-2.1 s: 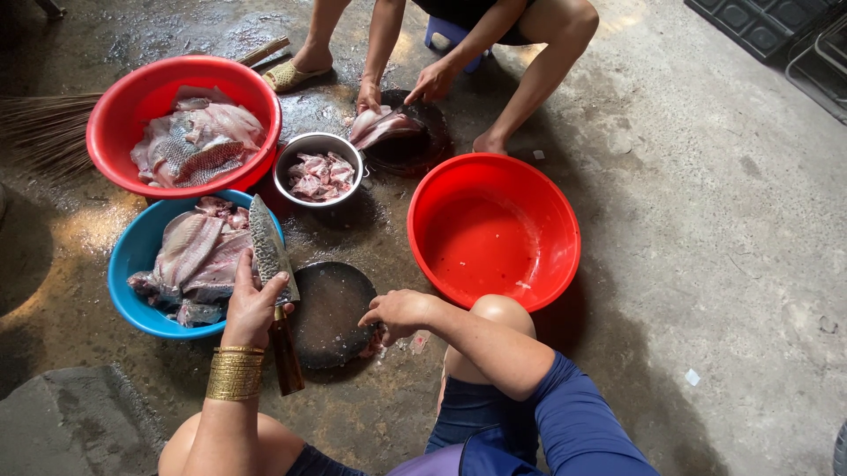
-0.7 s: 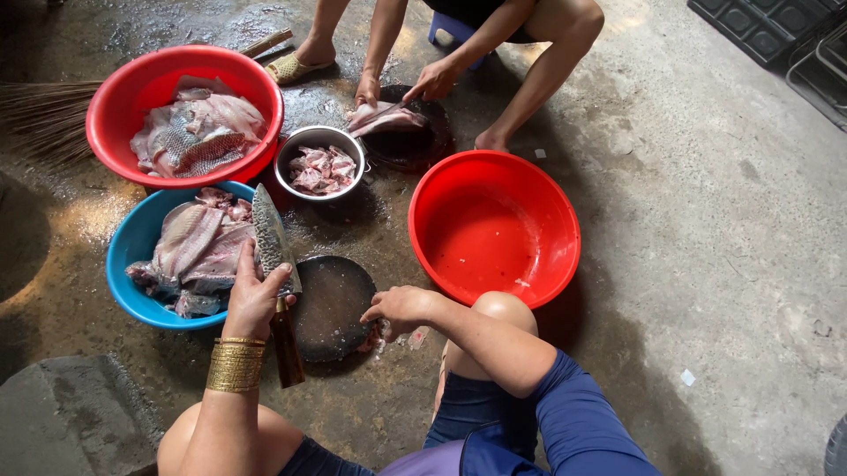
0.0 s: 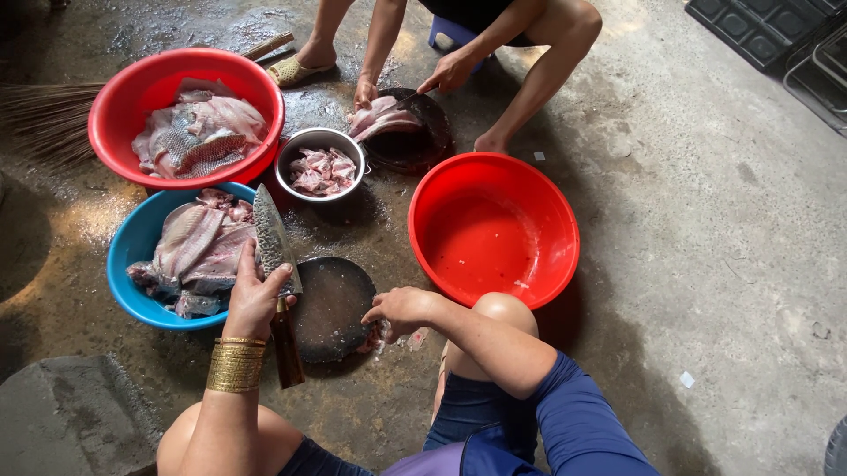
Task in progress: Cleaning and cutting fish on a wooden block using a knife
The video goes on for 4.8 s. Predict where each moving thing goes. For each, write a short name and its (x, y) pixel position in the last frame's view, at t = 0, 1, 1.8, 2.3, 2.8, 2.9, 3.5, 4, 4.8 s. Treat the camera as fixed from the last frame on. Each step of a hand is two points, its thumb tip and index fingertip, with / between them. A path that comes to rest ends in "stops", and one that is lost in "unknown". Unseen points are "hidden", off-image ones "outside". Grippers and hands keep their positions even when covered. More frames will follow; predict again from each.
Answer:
hammered-blade knife with wooden handle: (279, 282) (279, 283) (280, 283) (292, 285) (313, 321) (320, 328) (310, 316) (311, 324) (311, 324)
left hand: (291, 262)/(247, 236) (294, 261)/(250, 235) (294, 261)/(249, 235) (301, 263)/(268, 243) (325, 306)/(306, 290) (324, 307)/(305, 305) (330, 316)/(293, 303) (317, 256)/(318, 226) (232, 316)/(231, 288)
right hand: (389, 343)/(366, 322) (391, 345)/(367, 326) (392, 345)/(369, 326) (389, 346)/(367, 326) (389, 345)/(365, 315) (387, 347)/(361, 314) (400, 348)/(377, 324) (375, 349)/(353, 325) (334, 335)/(299, 295)

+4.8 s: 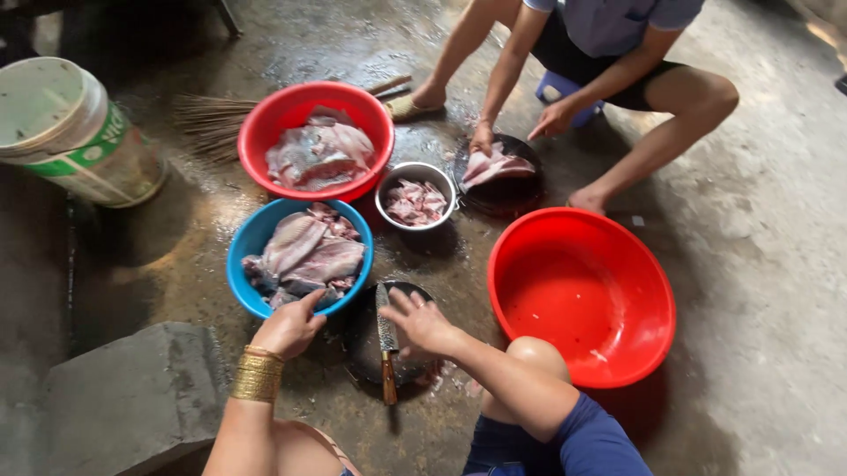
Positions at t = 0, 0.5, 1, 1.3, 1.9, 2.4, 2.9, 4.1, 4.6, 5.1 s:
left hand: (323, 317)/(326, 291) (322, 302)/(325, 270) (349, 288)/(352, 258) (378, 323)/(384, 316) (389, 333)/(393, 331) (390, 324)/(394, 325) (389, 322)/(391, 322) (328, 339)/(328, 316) (280, 321)/(273, 304) (389, 307)/(384, 282)
right hand: (406, 358)/(382, 311) (408, 276)/(428, 232) (393, 338)/(386, 322) (395, 356)/(381, 347) (398, 353)/(383, 344) (402, 349)/(385, 331) (401, 350)/(381, 336) (476, 351)/(464, 314) (521, 319)/(531, 287) (465, 301)/(505, 264)

